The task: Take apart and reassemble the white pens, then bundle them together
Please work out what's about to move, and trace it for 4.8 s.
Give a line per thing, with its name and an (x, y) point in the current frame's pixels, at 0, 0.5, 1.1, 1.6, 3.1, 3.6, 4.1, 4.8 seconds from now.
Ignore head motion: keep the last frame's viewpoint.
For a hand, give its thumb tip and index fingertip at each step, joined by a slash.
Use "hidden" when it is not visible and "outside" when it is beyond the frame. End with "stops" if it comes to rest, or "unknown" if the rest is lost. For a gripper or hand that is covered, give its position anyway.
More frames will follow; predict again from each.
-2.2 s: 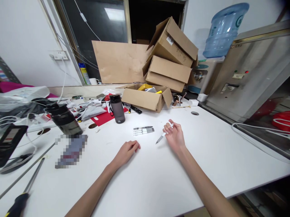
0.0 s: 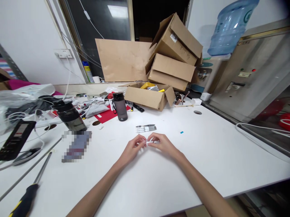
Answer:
white pen with grey grip: (152, 142) (148, 135) (147, 141) (147, 151) (149, 150) stops
white pen with grey grip: (146, 131) (146, 131) (146, 131) (146, 131) (148, 130) (146, 139) stops
left hand: (146, 141)/(147, 142) (139, 135)/(140, 135) (140, 144)/(141, 142) (137, 155)/(141, 152) (134, 132)/(134, 127) (141, 140)/(142, 137) (140, 139)/(142, 145) (139, 137)/(139, 146)
right hand: (148, 144)/(148, 143) (157, 130)/(156, 133) (157, 140)/(155, 140) (158, 150)/(155, 149) (159, 130)/(158, 127) (153, 138)/(151, 140) (155, 140)/(154, 146) (151, 140)/(151, 139)

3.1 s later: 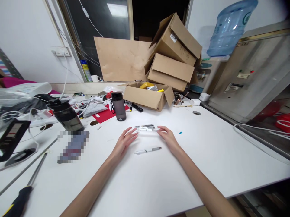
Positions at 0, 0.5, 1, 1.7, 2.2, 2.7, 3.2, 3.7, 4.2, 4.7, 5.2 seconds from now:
white pen with grey grip: (147, 130) (145, 139) (146, 141) (146, 140) (147, 138) (147, 138) (140, 135) (140, 137) (139, 133) (139, 136) (140, 136)
thin black ink refill: hidden hidden hidden hidden hidden hidden (150, 132) (150, 134) (154, 130) (153, 126) (152, 127)
grey pen grip section: hidden hidden hidden hidden hidden hidden (160, 127) (158, 136) (165, 135) (163, 132) (161, 132)
left hand: (133, 132)/(133, 128) (140, 141)/(141, 138) (139, 140)/(141, 146) (138, 138)/(138, 147) (138, 137)/(139, 146) (138, 137)/(139, 148) (136, 135)/(138, 141) (136, 135)/(137, 142) (133, 134)/(135, 139) (135, 135)/(137, 141) (136, 136)/(138, 141)
right hand: (158, 131)/(157, 128) (152, 139)/(150, 140) (154, 141)/(153, 147) (150, 141)/(150, 140) (151, 139)/(149, 137) (152, 137)/(150, 136) (159, 129)/(158, 126) (156, 131)/(154, 136) (164, 124)/(164, 133) (162, 126)/(161, 128) (161, 127)/(160, 128)

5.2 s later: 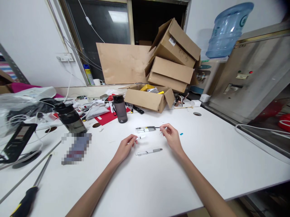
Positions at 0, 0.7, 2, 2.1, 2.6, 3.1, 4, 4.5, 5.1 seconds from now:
thin black ink refill: (152, 128) (153, 128) (156, 130) (156, 130) (153, 127) (153, 127) (154, 131) (152, 133) (150, 135)
grey pen grip section: (162, 133) (162, 134) (168, 136) (167, 136) (164, 134) (164, 134) (165, 135) (162, 137) (159, 135)
right hand: (161, 128)/(161, 129) (161, 127)/(161, 130) (168, 124)/(167, 134) (167, 124)/(167, 134) (163, 127)/(162, 128) (163, 127)/(162, 128) (164, 125)/(164, 134) (159, 129)/(160, 135) (155, 134)/(154, 136)

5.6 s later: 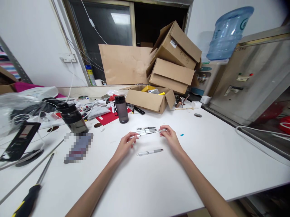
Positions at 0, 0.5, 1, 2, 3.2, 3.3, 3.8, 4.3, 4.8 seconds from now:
white pen with grey grip: (141, 136) (141, 135) (142, 136) (147, 139) (147, 141) (147, 140) (146, 138) (139, 150) (161, 132)
left hand: (137, 136)/(139, 136) (138, 137)/(139, 136) (138, 137)/(140, 137) (141, 139)/(142, 139) (142, 141)/(144, 141) (142, 142)/(144, 141) (140, 138)/(140, 133) (141, 137)/(139, 139) (138, 136)/(142, 139)
right hand: (162, 130)/(161, 128) (161, 130)/(160, 129) (159, 132)/(158, 130) (155, 136)/(152, 137) (155, 136)/(152, 138) (155, 135)/(152, 138) (154, 137)/(151, 138) (143, 132)/(140, 133) (167, 119)/(167, 120)

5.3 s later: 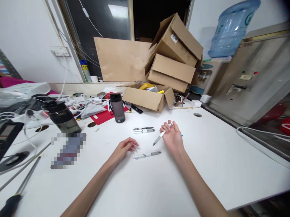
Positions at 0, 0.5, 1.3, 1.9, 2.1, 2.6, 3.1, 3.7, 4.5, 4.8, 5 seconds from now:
white pen with grey grip: (162, 134) (162, 135) (162, 134) (162, 134) (163, 134) (144, 144) (142, 142) (145, 149) (145, 154) stops
left hand: (134, 142)/(137, 145) (135, 143)/(138, 145) (136, 143)/(138, 146) (136, 144)/(138, 146) (136, 143)/(138, 146) (140, 144)/(141, 138) (134, 139)/(134, 141) (136, 149)/(136, 150) (136, 154)/(137, 155) (135, 144)/(137, 142) (134, 140)/(135, 136)
right hand: (172, 121)/(172, 125) (172, 123)/(172, 124) (173, 123)/(174, 123) (172, 124)/(173, 124) (172, 122)/(172, 124) (146, 140)/(145, 142) (151, 138)/(149, 142) (153, 147)/(152, 149) (152, 150)/(151, 151) (155, 139)/(152, 136) (155, 138)/(153, 133)

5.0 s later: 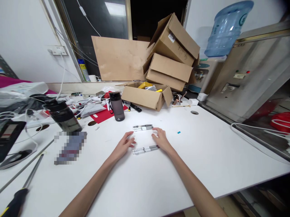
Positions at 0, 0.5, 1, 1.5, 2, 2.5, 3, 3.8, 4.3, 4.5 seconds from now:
white pen with grey grip: (143, 129) (143, 129) (143, 130) (142, 136) (142, 138) (143, 138) (142, 137) (141, 138) stops
left hand: (134, 137)/(134, 133) (131, 133)/(132, 130) (131, 132)/(132, 130) (136, 139)/(136, 136) (136, 139)/(138, 137) (136, 138)/(137, 143) (134, 138)/(134, 144) (134, 138)/(130, 146) stops
right hand: (154, 135)/(152, 130) (154, 134)/(152, 128) (155, 133)/(153, 128) (150, 136)/(149, 137) (151, 138)/(151, 143) (156, 141)/(151, 142) (153, 137)/(148, 139) stops

